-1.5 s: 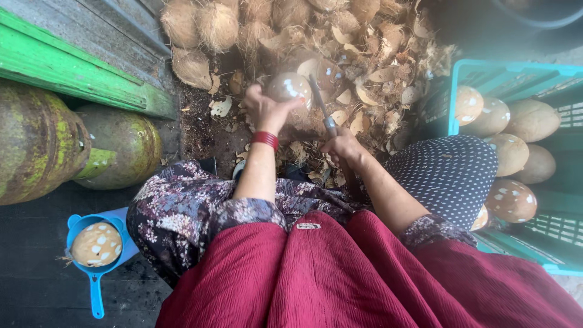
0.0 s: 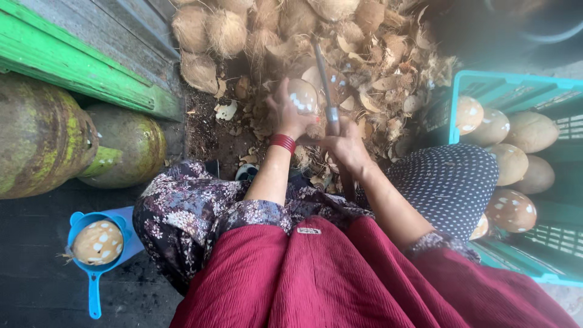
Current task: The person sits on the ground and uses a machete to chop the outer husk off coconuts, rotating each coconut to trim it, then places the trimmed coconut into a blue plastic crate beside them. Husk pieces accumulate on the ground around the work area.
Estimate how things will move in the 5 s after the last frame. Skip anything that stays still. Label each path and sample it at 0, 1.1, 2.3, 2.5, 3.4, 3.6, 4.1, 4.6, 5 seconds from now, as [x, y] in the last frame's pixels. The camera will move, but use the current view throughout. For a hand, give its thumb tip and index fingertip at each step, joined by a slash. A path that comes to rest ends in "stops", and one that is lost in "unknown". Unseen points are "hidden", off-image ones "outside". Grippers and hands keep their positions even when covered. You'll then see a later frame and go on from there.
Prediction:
machete: [332, 109] [335, 116] [323, 102] [326, 119] [333, 96] [326, 122] [332, 109] [333, 106] [335, 110]
left hand: [316, 120]/[283, 77] [308, 126]/[297, 77] [307, 120]/[293, 72] [310, 119]/[288, 72] [307, 121]/[288, 74] [304, 121]/[288, 72] stops
right hand: [326, 143]/[330, 137] [331, 146]/[333, 138] [326, 137]/[325, 127] [325, 142]/[323, 137] [327, 130]/[333, 124] [323, 132]/[323, 139] [321, 131]/[325, 131] [324, 135]/[330, 129] [327, 139]/[335, 130]

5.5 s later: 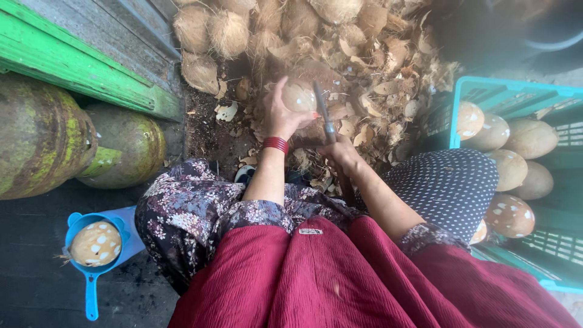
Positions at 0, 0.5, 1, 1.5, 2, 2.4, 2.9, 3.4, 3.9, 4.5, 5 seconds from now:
machete: [329, 128] [344, 123] [320, 125] [322, 122] [309, 120] [336, 122] [331, 103] [331, 106] [330, 123] [337, 105] [335, 123]
left hand: [314, 121]/[286, 76] [312, 123]/[293, 80] [316, 112]/[291, 79] [309, 123]/[294, 77] [315, 94]/[295, 76] [314, 117]/[289, 78] [319, 120]/[302, 78] [311, 127]/[292, 80] [309, 126]/[290, 80] [307, 128]/[292, 80] [314, 123]/[291, 79]
right hand: [321, 151]/[323, 146] [328, 143]/[325, 135] [321, 145]/[320, 135] [323, 138]/[322, 118] [316, 146]/[317, 134] [330, 146]/[330, 138] [324, 139]/[327, 126] [321, 139]/[327, 133] [324, 148]/[329, 143] [329, 138]/[337, 132] [327, 146]/[329, 140]

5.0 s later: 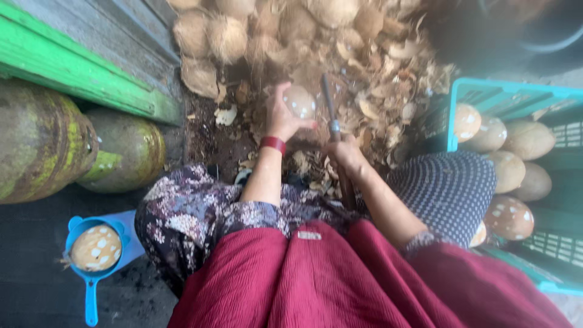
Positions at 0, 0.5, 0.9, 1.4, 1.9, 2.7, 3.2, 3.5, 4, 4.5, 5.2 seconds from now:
machete: [334, 126] [334, 121] [333, 122] [326, 134] [332, 108] [347, 124] [325, 128] [326, 128] [332, 127] [335, 130] [325, 135]
left hand: [313, 126]/[290, 83] [306, 128]/[293, 83] [306, 128]/[294, 84] [307, 125]/[286, 85] [314, 124]/[289, 82] [310, 132]/[295, 83] [307, 125]/[294, 84] [311, 123]/[290, 81] [302, 126]/[290, 82] [312, 127]/[302, 84] [309, 120]/[283, 81]
right hand: [327, 148]/[328, 143] [328, 145]/[329, 140] [324, 136]/[325, 132] [314, 152]/[318, 145] [320, 141]/[325, 132] [331, 147]/[333, 139] [314, 147]/[316, 142] [321, 154]/[322, 151] [324, 152]/[325, 147] [322, 152]/[324, 145] [320, 158]/[322, 154]

